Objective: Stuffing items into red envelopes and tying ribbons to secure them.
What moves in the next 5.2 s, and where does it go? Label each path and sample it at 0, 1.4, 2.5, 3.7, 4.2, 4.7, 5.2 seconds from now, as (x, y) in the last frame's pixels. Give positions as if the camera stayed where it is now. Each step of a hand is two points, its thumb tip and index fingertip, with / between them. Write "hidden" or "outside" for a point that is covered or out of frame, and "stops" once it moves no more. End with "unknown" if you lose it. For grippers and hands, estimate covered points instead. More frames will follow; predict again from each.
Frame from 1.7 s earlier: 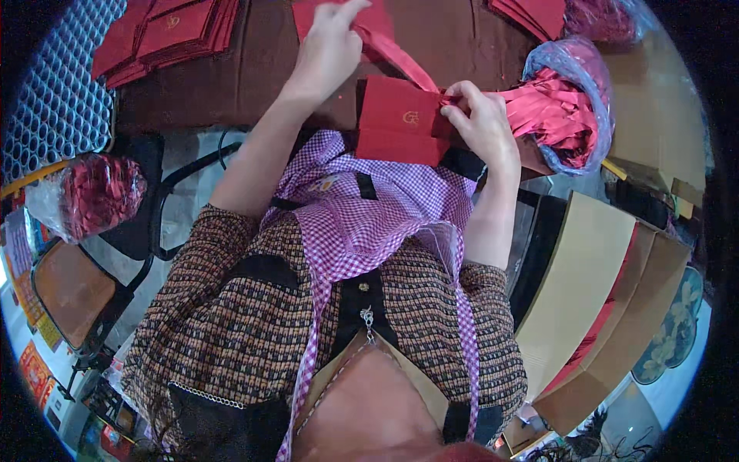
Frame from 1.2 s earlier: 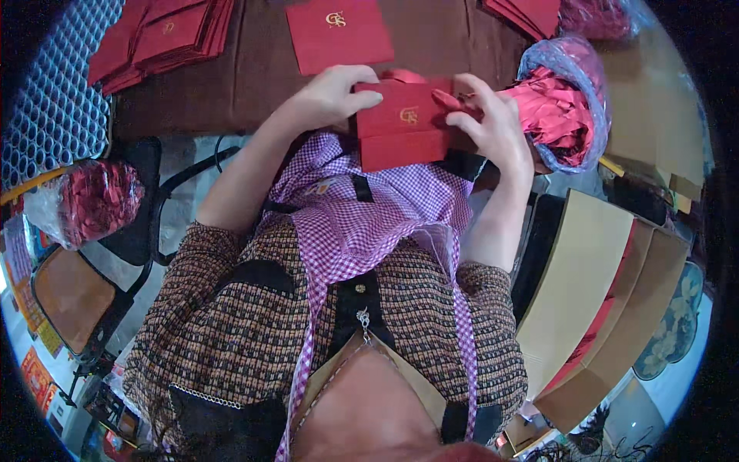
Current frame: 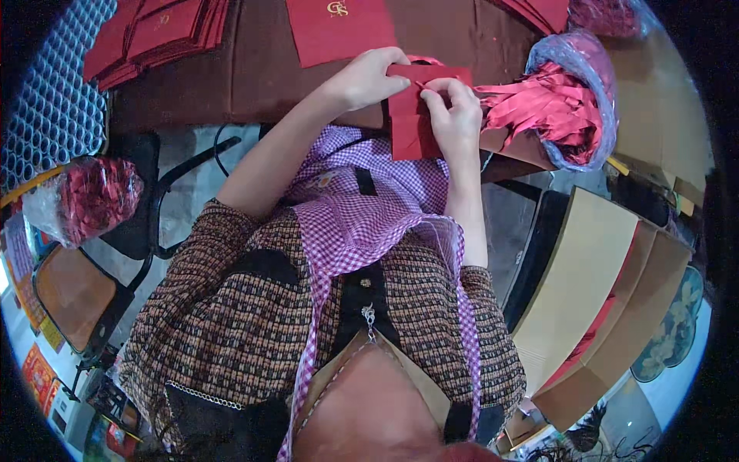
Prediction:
red paper bag with gold logo: (416, 115) (417, 119) (409, 119) (428, 119) (423, 118) (418, 116) (473, 114)
red satin ribbon: (428, 64) (434, 64) (434, 61) (431, 72) (431, 83) (435, 69) (435, 67)
left hand: (406, 82)/(407, 66) (411, 86)/(414, 75) (411, 79)/(413, 70) (414, 89)/(414, 83) (408, 83)/(410, 82) (414, 90)/(414, 81) (412, 92)/(416, 85)
right hand: (427, 92)/(432, 85) (433, 87)/(436, 89) (426, 83)/(429, 86) (448, 72)/(453, 68) (439, 90)/(443, 88) (430, 91)/(435, 91) (425, 88)/(426, 88)

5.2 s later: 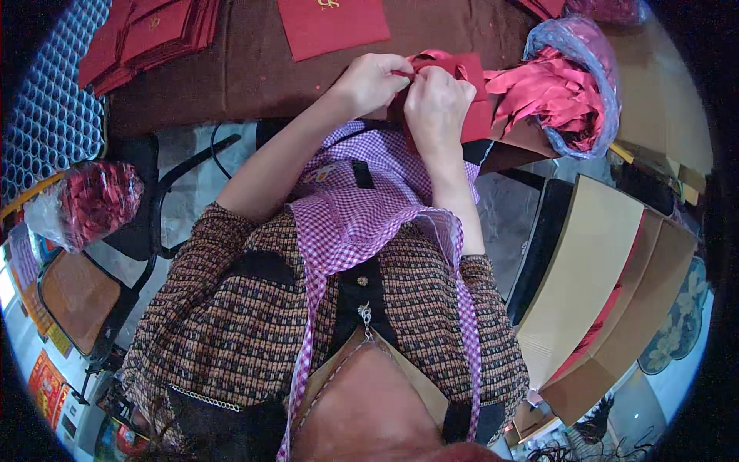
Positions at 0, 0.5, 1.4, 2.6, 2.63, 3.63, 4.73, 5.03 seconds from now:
red paper bag with gold logo: (471, 102) (423, 108) (446, 112) (430, 119) (427, 119) (418, 113) (405, 106) (404, 107)
red satin ribbon: (431, 55) (433, 64) (450, 99) (429, 60) (426, 53) (466, 39) (391, 40) (393, 41)
left hand: (408, 81)/(412, 74) (414, 85)/(414, 72) (416, 92)/(422, 87) (366, 21)/(378, 29) (364, 20)/(379, 28) (415, 84)/(429, 58) (387, 73)/(388, 50) (396, 74)/(393, 54)
right hand: (420, 76)/(422, 77) (438, 86)/(437, 72) (492, 83)/(479, 63) (475, 95)/(469, 88) (475, 93)/(467, 87) (438, 68)/(426, 46) (487, 91)/(483, 75) (463, 84)/(466, 72)

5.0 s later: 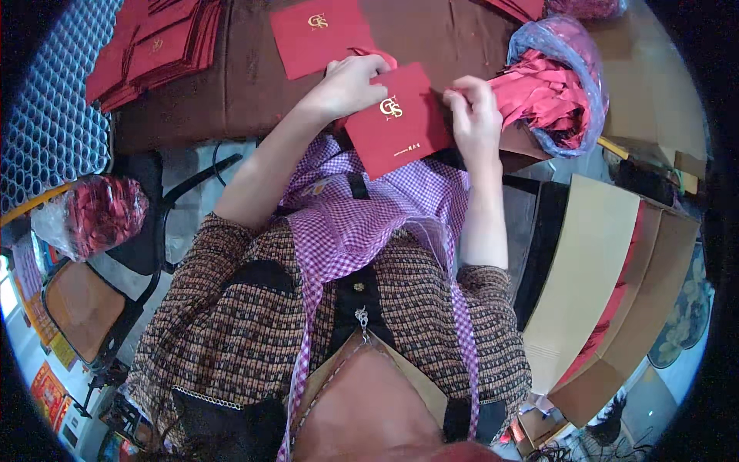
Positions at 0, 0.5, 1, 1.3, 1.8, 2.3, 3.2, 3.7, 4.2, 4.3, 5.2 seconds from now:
red paper bag with gold logo: (395, 120) (391, 125) (391, 126) (394, 127) (391, 127) (393, 129) (380, 116) (403, 129) (404, 122) (402, 117) (393, 123)
red satin ribbon: (381, 57) (386, 60) (386, 57) (386, 57) (384, 54) (396, 59) (419, 68) (415, 69) (405, 60) (396, 51) (403, 51)
red satin ribbon: (490, 84) (471, 93) (475, 92) (478, 91) (476, 95) (411, 85) (390, 69) (405, 85) (449, 89) (447, 82) (431, 75)
left hand: (386, 88)/(382, 69) (391, 88)/(386, 81) (394, 92)/(395, 77) (395, 93)/(401, 78) (392, 88)/(396, 75) (398, 85)/(403, 81) (347, 39)/(350, 45) (378, 101)/(375, 85) (361, 88)/(357, 84) (361, 87)/(358, 84) (372, 93)/(366, 85)
right hand: (450, 94)/(451, 81) (415, 91)/(420, 92) (415, 90)/(423, 94) (416, 87)/(423, 89) (410, 86)/(418, 83) (424, 94)/(423, 82) (429, 100)/(439, 86) (436, 92)/(443, 84) (507, 112)/(494, 96) (536, 124)/(523, 106) (395, 98)/(402, 97)

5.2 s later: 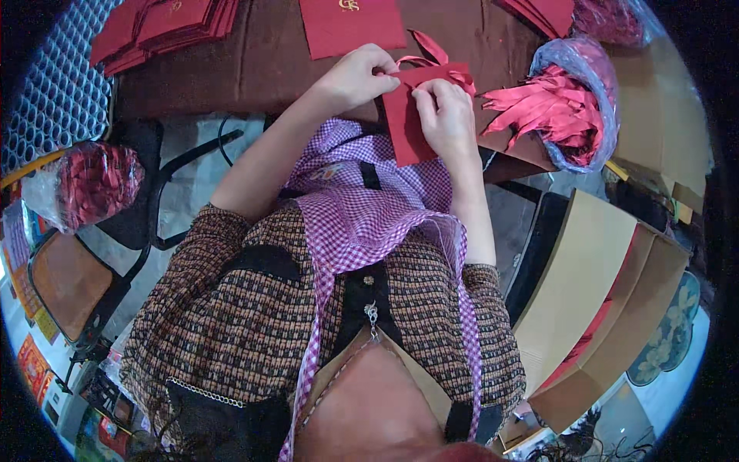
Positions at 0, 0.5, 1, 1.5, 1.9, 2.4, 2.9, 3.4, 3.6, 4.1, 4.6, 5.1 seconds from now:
red paper bag with gold logo: (411, 117) (408, 119) (412, 127) (417, 127) (422, 134) (431, 142) (440, 128) (439, 128) (425, 139) (435, 156) (437, 73) outside
red satin ribbon: (431, 46) (434, 47) (443, 53) (457, 66) (458, 68) (454, 75) (473, 80) (462, 95) (471, 108) hidden hidden hidden
red satin ribbon: (457, 75) (456, 75) (444, 74) (439, 78) (447, 83) (423, 103) (432, 84) (431, 95) (430, 103) (444, 109) (420, 29) hidden
left hand: (393, 84)/(388, 75) (396, 84)/(394, 76) (404, 90)/(409, 83) (402, 94)/(408, 89) (413, 104)/(419, 101) (405, 75)/(402, 68) (409, 115)/(398, 105) (400, 103)/(410, 91) (397, 100)/(412, 89) (408, 113)/(421, 100) (380, 43)/(373, 12) (352, 24)/(356, 10)
right hand: (418, 92)/(424, 92) (418, 89)/(426, 91) (418, 89)/(425, 94) (428, 103)/(434, 91) (433, 111)/(438, 102) (449, 118)/(445, 107) (464, 105)/(460, 92) (477, 87)/(478, 83) (510, 81)/(511, 83) (448, 72)/(446, 73) (442, 126)/(430, 88) (585, 12)/outside

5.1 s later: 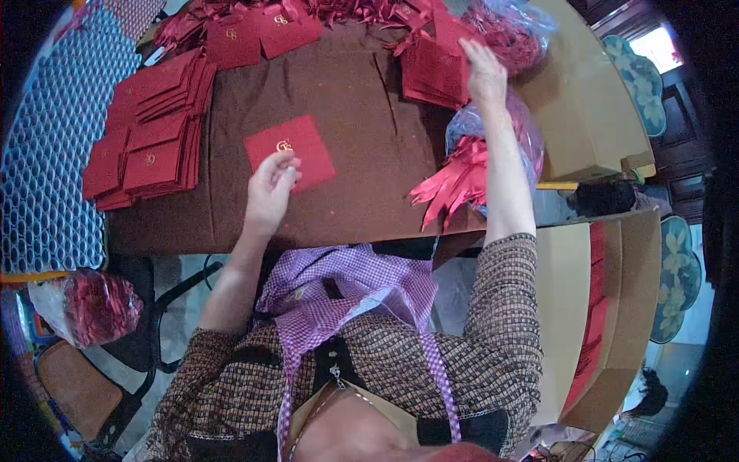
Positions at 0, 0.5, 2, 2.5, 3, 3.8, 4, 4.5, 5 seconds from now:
red paper bag with gold logo: (451, 42) (432, 67) (417, 125) stops
red paper bag with gold logo: (293, 155) (293, 155) (337, 207) (341, 227) (340, 228) (340, 228) (341, 229) (342, 236) (346, 239)
red satin ribbon: hidden hidden (377, 188) (364, 195) (361, 194) (415, 196) stops
left hand: (290, 166)/(291, 151) (264, 163)/(264, 156) (330, 178)/(326, 166) (349, 195)/(344, 184) (349, 196)/(346, 181) (341, 194)/(344, 184) (342, 195)/(344, 187) (347, 198)/(347, 188) (346, 194)/(350, 187)
right hand: (478, 67)/(464, 43) (444, 99)/(437, 75) (387, 187)/(386, 180) (367, 195)/(372, 194) (364, 195)/(371, 196) (362, 193)/(368, 194) (363, 194)/(371, 196) (358, 195)/(366, 199) (364, 204)/(365, 192)

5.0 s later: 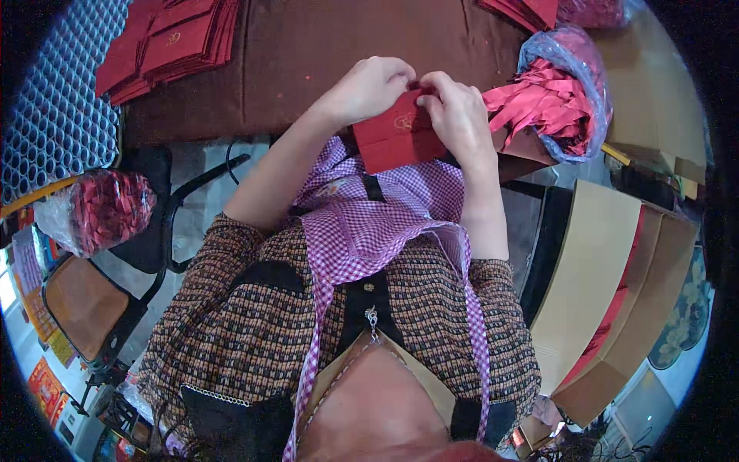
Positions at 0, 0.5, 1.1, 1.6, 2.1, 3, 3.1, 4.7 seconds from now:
red paper bag with gold logo: (398, 131) (397, 137) (395, 139) (401, 123) (423, 119) (401, 106) (402, 105) hidden
red satin ribbon: (488, 102) (492, 100) (491, 106) (401, 76) (426, 72) (432, 62) (434, 63) hidden
left hand: (405, 81)/(410, 77) (408, 97)/(407, 92) (403, 94)/(398, 98) (345, 44)/(346, 49) (379, 97)/(380, 84) (366, 83)/(365, 79) (367, 82)/(366, 78) unknown
right hand: (425, 97)/(428, 83) (422, 107)/(428, 101) (420, 105)/(422, 94) (449, 98)/(445, 92) (455, 75)/(454, 69) (477, 89)/(476, 87) (486, 87)/(486, 87) unknown

